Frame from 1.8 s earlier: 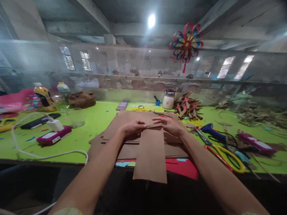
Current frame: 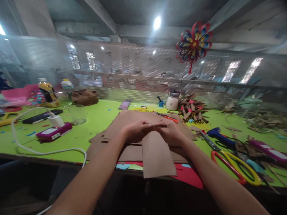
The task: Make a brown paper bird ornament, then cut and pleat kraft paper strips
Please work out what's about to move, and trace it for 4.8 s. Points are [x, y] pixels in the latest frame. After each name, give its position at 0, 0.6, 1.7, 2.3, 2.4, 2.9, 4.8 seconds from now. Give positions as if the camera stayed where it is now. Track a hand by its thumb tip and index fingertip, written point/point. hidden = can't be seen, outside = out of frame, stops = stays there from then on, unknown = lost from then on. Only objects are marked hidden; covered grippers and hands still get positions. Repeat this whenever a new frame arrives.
left hand: [154, 126]/[151, 133] [153, 128]/[151, 132] [154, 130]/[150, 134] [154, 132]/[155, 134] [154, 132]/[155, 134] [155, 131]/[155, 133] [152, 117]/[154, 124]
right hand: [156, 127]/[152, 128] [155, 128]/[152, 130] [158, 129]/[160, 133] [158, 130]/[158, 134] [158, 130]/[158, 134] [156, 131]/[158, 136] [158, 130]/[154, 132]

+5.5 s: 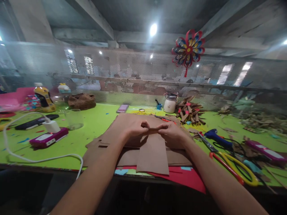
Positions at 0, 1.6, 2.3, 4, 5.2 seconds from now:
brown kraft paper strip: [153, 152] [155, 156] [152, 156] [144, 147] [154, 147]
left hand: [149, 131]/[149, 130] [153, 134]/[152, 137] [153, 135]/[153, 137] [149, 121]/[152, 125] [149, 122]/[150, 128]
right hand: [159, 132]/[155, 131] [157, 132]/[164, 139] [156, 134]/[157, 140] [158, 133]/[152, 134] [160, 129]/[155, 126]

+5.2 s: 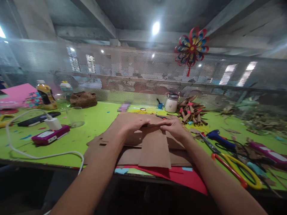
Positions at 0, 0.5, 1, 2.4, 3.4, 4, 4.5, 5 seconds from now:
brown kraft paper strip: [155, 146] [159, 152] [161, 153] [158, 155] [160, 152] [155, 149] [156, 143] [144, 136]
left hand: [150, 121]/[151, 127] [154, 131]/[160, 132] unknown
right hand: [161, 128]/[156, 125] [161, 131]/[154, 129] [161, 131]/[155, 129] [159, 134]/[161, 137] [160, 133]/[163, 138] [162, 131]/[166, 135] [164, 126]/[159, 118] [162, 132]/[158, 131]

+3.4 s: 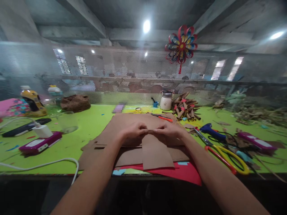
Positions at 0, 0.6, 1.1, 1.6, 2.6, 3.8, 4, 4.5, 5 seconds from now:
brown kraft paper strip: [156, 150] [151, 148] [151, 141] [139, 137] [153, 145] [154, 151] [153, 151] [153, 149] [155, 151]
left hand: [150, 132]/[144, 137] [147, 129]/[143, 133] [145, 123]/[145, 126] [145, 118]/[148, 120] [144, 127]/[145, 125] [150, 132]/[148, 137] [151, 132]/[151, 136] stops
right hand: [154, 131]/[158, 137] [157, 129]/[161, 133] [158, 124]/[153, 117] [156, 130]/[153, 130] [155, 126]/[154, 124] [159, 132]/[154, 131] [156, 130]/[152, 129] [155, 130]/[158, 135] [157, 131]/[162, 135]

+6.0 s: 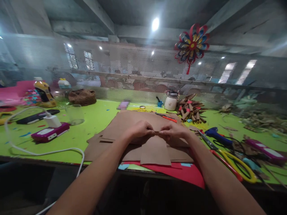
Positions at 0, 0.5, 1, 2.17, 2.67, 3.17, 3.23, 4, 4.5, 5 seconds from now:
brown kraft paper strip: [155, 149] [152, 150] [153, 150] [150, 144] [152, 145] [148, 148] [149, 150] [151, 144] [154, 145] [153, 146]
left hand: [157, 133]/[152, 137] [156, 134]/[152, 136] [153, 133]/[150, 135] [151, 126]/[147, 130] [153, 125]/[155, 127] [151, 118]/[153, 124] [153, 122]/[154, 126] [152, 126]/[152, 130] [153, 126]/[154, 131] [154, 129]/[152, 132]
right hand: [160, 134]/[163, 138] [158, 135]/[160, 139] [158, 134]/[159, 137] [160, 131]/[164, 134] [161, 129]/[154, 124] [157, 132]/[154, 136] [156, 132]/[155, 137] [158, 130]/[152, 127] [155, 128]/[149, 126] [155, 130]/[150, 124]

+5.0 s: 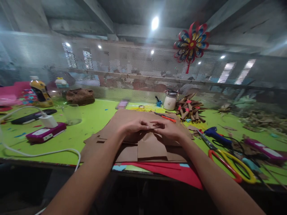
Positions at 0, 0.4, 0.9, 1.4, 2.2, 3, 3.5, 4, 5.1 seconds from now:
brown kraft paper strip: [152, 146] [151, 145] [152, 144] [151, 144] [153, 144] [150, 141] [151, 136] [151, 147] [154, 142]
left hand: [152, 129]/[150, 132] [154, 129]/[151, 131] [152, 129]/[153, 130] [153, 129]/[151, 131] [149, 129]/[146, 133] [148, 124]/[144, 127] [152, 124]/[153, 128] [151, 120]/[152, 124] [152, 126]/[156, 128]
right hand: [153, 130]/[149, 124] [155, 129]/[155, 132] [157, 129]/[155, 130] [157, 129]/[157, 132] [157, 129]/[161, 134] [160, 127]/[163, 133] [159, 129]/[154, 123] [157, 132]/[154, 134] [155, 128]/[151, 126]

